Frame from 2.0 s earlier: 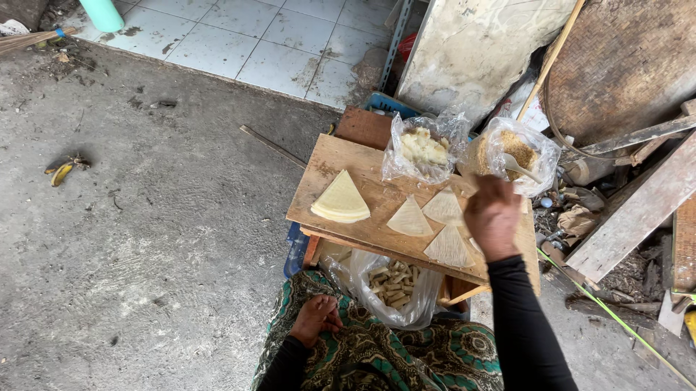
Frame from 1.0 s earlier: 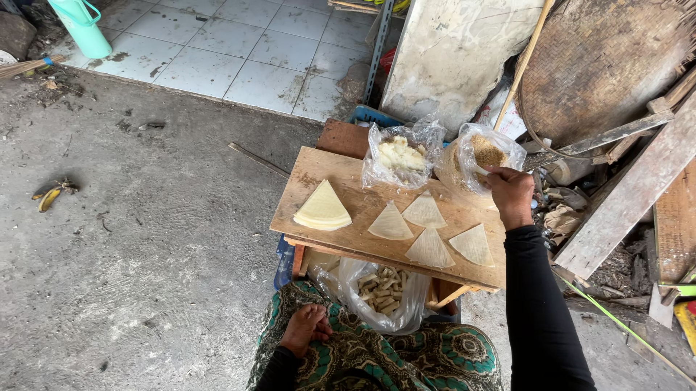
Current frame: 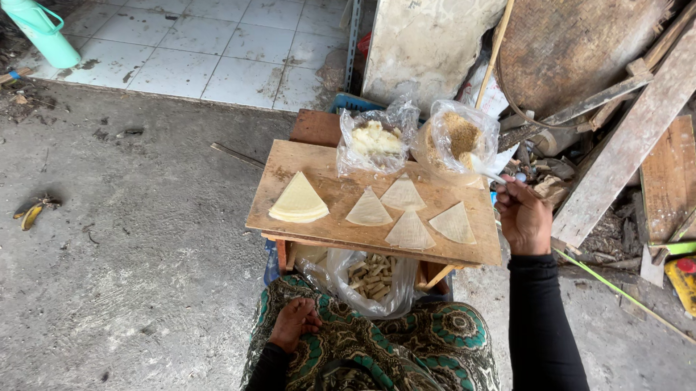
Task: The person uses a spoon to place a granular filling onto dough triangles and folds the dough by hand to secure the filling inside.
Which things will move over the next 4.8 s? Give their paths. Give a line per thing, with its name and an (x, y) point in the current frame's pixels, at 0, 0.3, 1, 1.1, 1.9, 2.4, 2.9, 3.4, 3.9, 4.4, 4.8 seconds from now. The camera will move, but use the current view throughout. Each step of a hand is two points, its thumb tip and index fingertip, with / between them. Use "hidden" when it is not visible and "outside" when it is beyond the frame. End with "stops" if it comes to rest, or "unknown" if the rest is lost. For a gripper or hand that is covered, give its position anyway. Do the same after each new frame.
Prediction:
white plastic spoon: (481, 167) (475, 220) (474, 223) (475, 225) (427, 192) (420, 192) (423, 190) (379, 213) (471, 142) (465, 145) (471, 159)
right hand: (513, 184)/(507, 178) (507, 230)/(499, 224) (501, 235)/(497, 228) (501, 236)/(497, 229) (452, 198)/(446, 191) (448, 199)/(442, 193) (450, 198)/(445, 191) (409, 227)/(398, 215) (494, 161)/(487, 154) (489, 158)/(485, 151) (504, 177)/(499, 170)

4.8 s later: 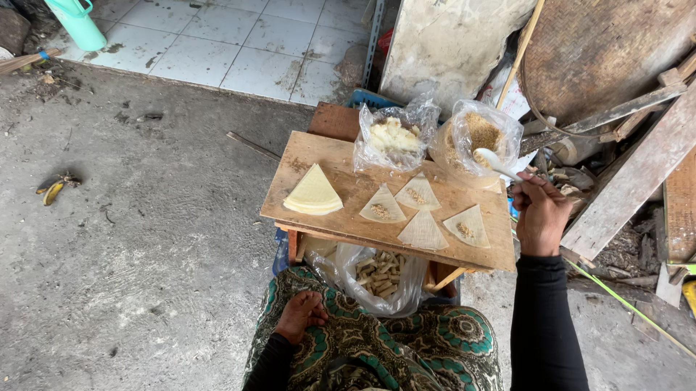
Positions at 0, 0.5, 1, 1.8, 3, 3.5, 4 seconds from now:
white plastic spoon: (495, 163) (441, 232) (442, 234) (520, 132) (486, 163) stops
left hand: (316, 292)/(317, 302) (318, 294)/(318, 304) (317, 294)/(318, 302) (318, 295)/(319, 303) (375, 220)/(374, 217) (383, 217)/(382, 202) (383, 217)/(385, 210)
right hand: (528, 183)/(522, 175) (473, 244)/(466, 235) (474, 247)/(466, 238) (548, 151)/(543, 140) (401, 220)/(403, 219) (402, 224)/(398, 216) (399, 227)/(395, 216)

